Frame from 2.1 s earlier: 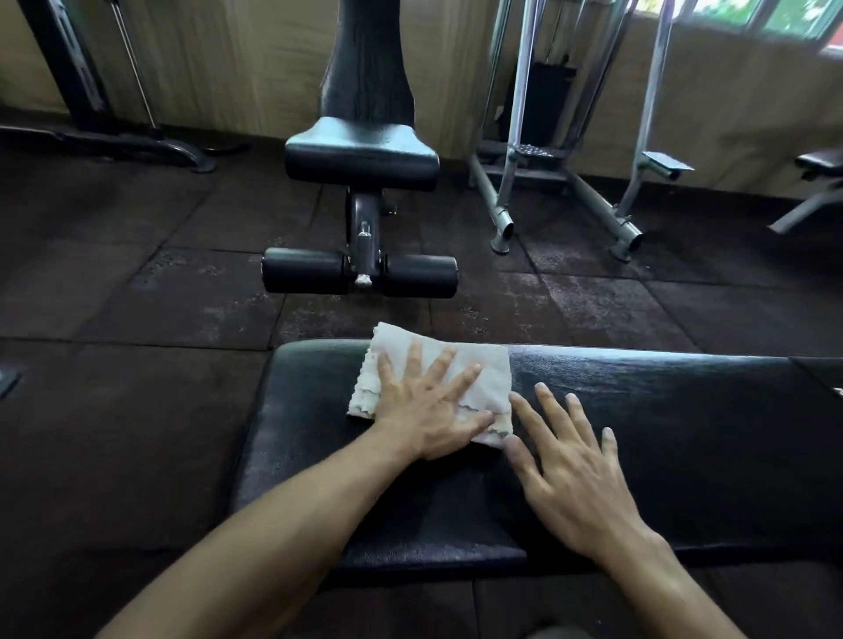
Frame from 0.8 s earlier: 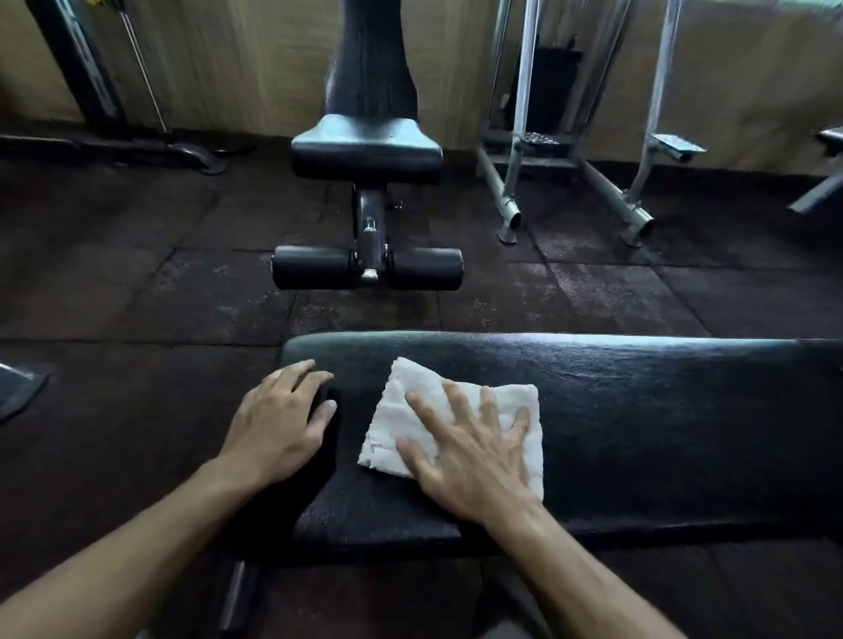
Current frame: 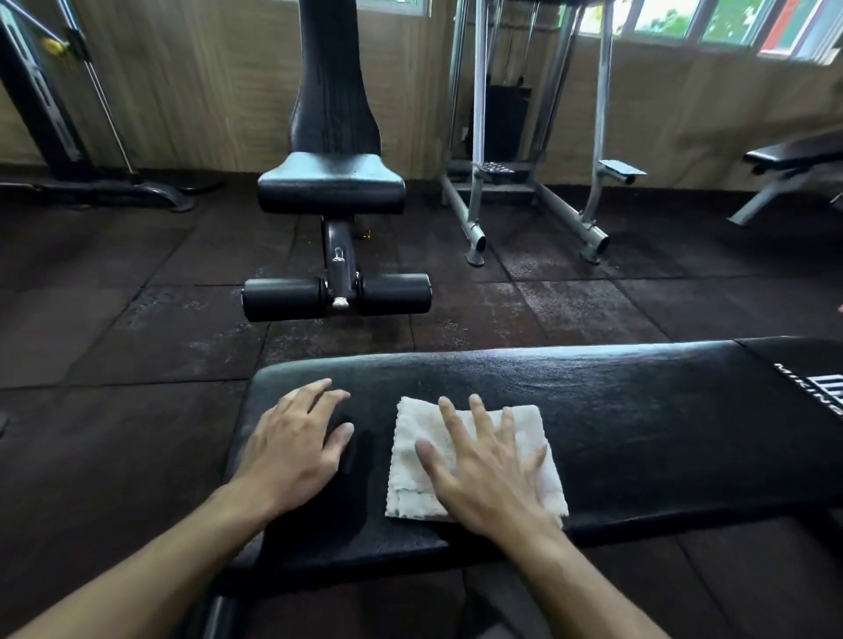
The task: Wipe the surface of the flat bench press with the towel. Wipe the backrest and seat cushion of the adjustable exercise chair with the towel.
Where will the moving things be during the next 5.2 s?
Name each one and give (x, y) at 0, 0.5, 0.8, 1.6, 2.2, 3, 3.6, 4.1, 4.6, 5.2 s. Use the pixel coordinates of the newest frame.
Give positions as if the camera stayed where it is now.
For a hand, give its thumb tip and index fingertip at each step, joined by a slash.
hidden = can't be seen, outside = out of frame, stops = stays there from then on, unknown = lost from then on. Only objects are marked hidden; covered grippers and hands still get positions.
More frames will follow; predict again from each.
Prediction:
white folded towel: (474, 461) (474, 462) (473, 465) (467, 443) outside hidden hidden hidden hidden outside
left hand: (350, 426)/(344, 397) (354, 427)/(349, 399) (357, 426)/(353, 397) (325, 423)/(333, 390) unknown
right hand: (418, 443)/(443, 393) (401, 471)/(437, 404) (415, 458)/(438, 412) (434, 461)/(443, 407) outside unknown

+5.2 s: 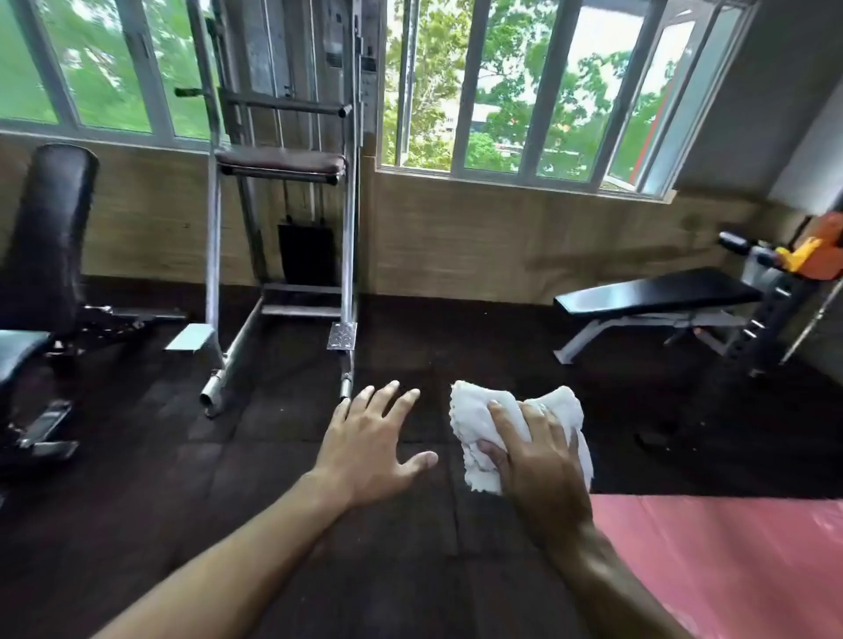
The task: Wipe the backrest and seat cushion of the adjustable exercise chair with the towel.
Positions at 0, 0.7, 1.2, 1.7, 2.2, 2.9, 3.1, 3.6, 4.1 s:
white folded towel: (520, 437) (321, 255) (169, 217) (61, 186) (35, 170) (59, 151) (66, 162) stops
left hand: (436, 453)/(414, 383) (284, 274)/(249, 254) (131, 227)/(92, 209) (21, 185)/outside outside (28, 168)/(7, 166) (47, 176)/(26, 172) (49, 178)/(27, 172) (57, 191)/(33, 176)
right hand: (484, 440)/(498, 410) (307, 261)/(304, 247) (155, 223)/(151, 212) (48, 191)/(44, 180) (24, 176)/(23, 165) (51, 162)/(44, 148) (53, 172)/(50, 162) (49, 169)/(50, 167) (50, 174)/(46, 160)

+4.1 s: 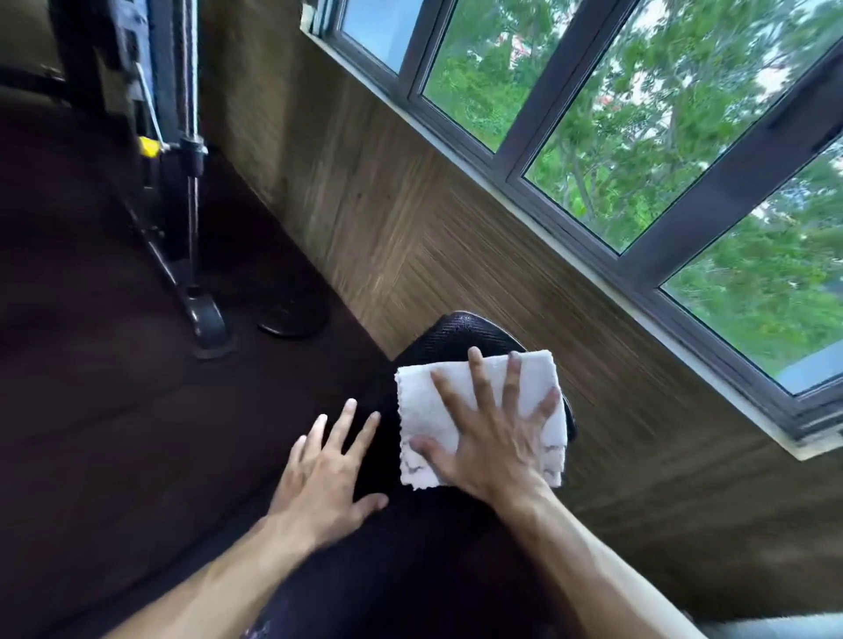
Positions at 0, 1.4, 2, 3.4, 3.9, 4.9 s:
white folded towel: (481, 419) (457, 359) (477, 362) (446, 428) (411, 407) (382, 425)
left hand: (388, 488)/(374, 403) (373, 499)/(369, 409) (372, 499)/(369, 408) (340, 545)/(314, 449) (329, 558)/(308, 456) (313, 571)/(282, 472)
right hand: (415, 434)/(438, 367) (391, 382)/(415, 329) (417, 360)/(455, 315) (385, 459)/(404, 399) (351, 438)/(369, 386) (319, 453)/(341, 406)

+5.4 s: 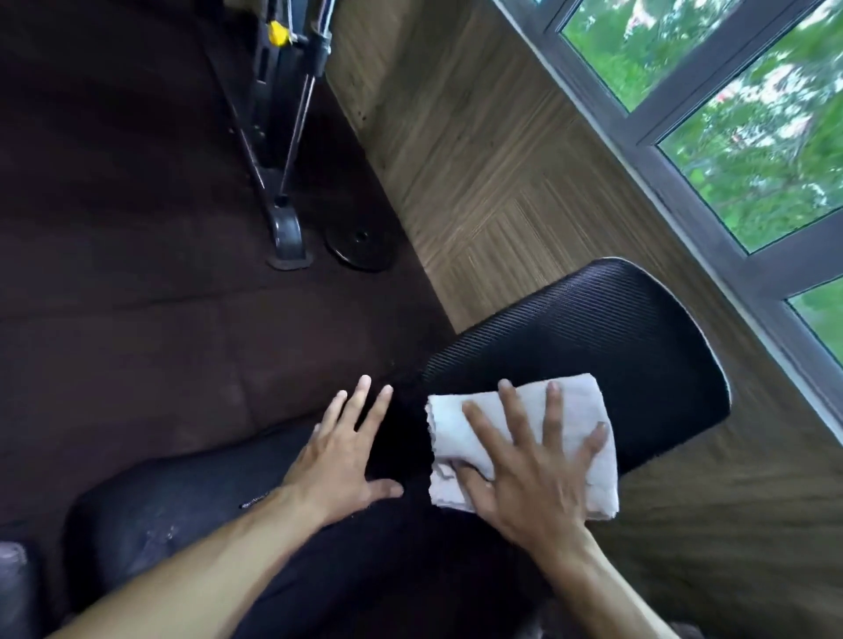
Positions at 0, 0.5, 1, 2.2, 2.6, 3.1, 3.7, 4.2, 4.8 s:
white folded towel: (523, 447) (515, 487) (494, 482) (409, 407) (404, 419) (397, 471) (377, 485) (350, 531) (327, 589)
left hand: (404, 486)/(386, 381) (403, 496)/(376, 394) (360, 558)/(332, 450) (320, 541)/(296, 434) (303, 554)/(284, 446) (283, 557)/(254, 444) (286, 547)/(278, 444) (266, 561)/(257, 460) (249, 573)/(244, 478)
right hand: (459, 467)/(474, 411) (456, 511)/(469, 451) (433, 506)/(446, 451) (346, 423)/(366, 381) (335, 445)/(361, 392) (307, 483)/(350, 427) (311, 484)/(341, 426) (286, 531)/(320, 471) (267, 592)/(296, 528)

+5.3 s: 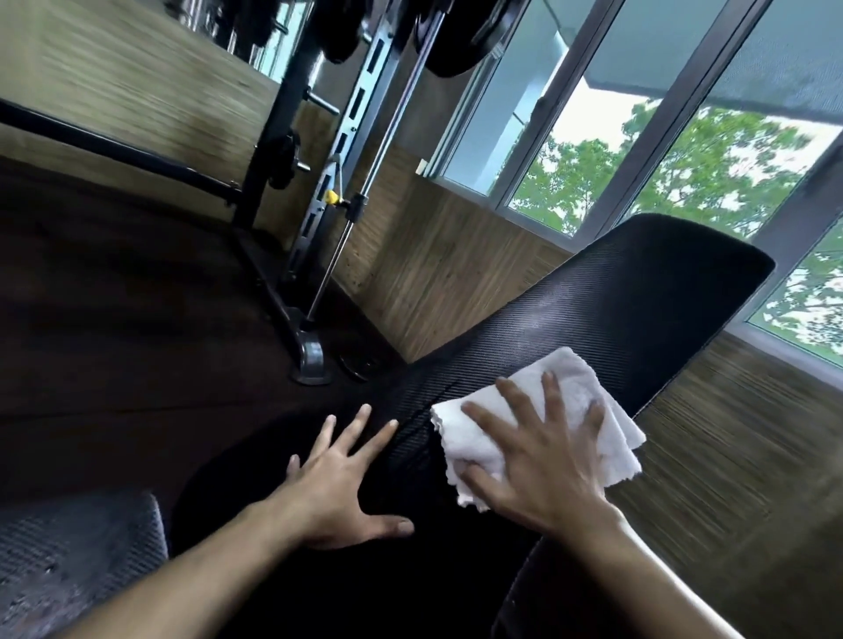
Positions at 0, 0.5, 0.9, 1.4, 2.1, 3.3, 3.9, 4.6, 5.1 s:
white folded towel: (535, 430) (505, 402) (524, 405) (528, 384) (547, 399) (505, 404) (506, 402) (509, 408) (501, 386)
left hand: (412, 530)/(396, 417) (409, 533)/(391, 416) (423, 410)/(384, 381) (464, 350)/(444, 352) (512, 379)/(474, 339) (425, 311)/(438, 306) (458, 329)/(446, 308) (486, 384)/(462, 343) (456, 270)/(464, 270)
right hand: (454, 466)/(463, 410) (433, 434)/(439, 369) (547, 359)/(586, 334) (594, 331)/(597, 338) (624, 313)/(618, 325) (523, 320)/(515, 328) (549, 318)/(574, 287) (556, 324)/(576, 288) (560, 322)/(583, 289)

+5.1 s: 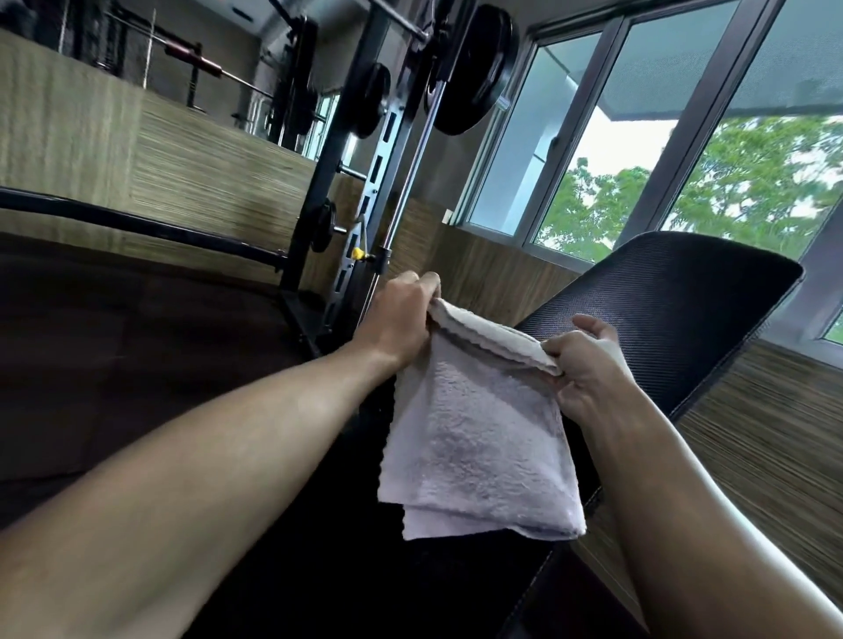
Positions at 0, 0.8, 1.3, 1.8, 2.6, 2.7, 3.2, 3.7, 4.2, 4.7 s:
white folded towel: (482, 424) (485, 469) (487, 476) (467, 482) (411, 492) (409, 488) (401, 469) (379, 459) (366, 443) (396, 610)
left hand: (424, 308)/(432, 308) (409, 527)/(422, 501) (364, 498)/(358, 438) (324, 563)/(316, 466) (297, 593)/(296, 481) (294, 593)/(291, 481) (276, 608)/(281, 492) (275, 608)/(275, 491) (272, 609)/(271, 494) outside/(232, 523)
right hand: (540, 352)/(565, 316) (557, 478)/(539, 409) (427, 467)/(454, 411) (406, 494)/(422, 427) (350, 531)/(373, 459) (345, 525)/(370, 451) (320, 495)/(342, 436) (304, 487)/(326, 437) (296, 465)/(318, 428) outside/(326, 621)

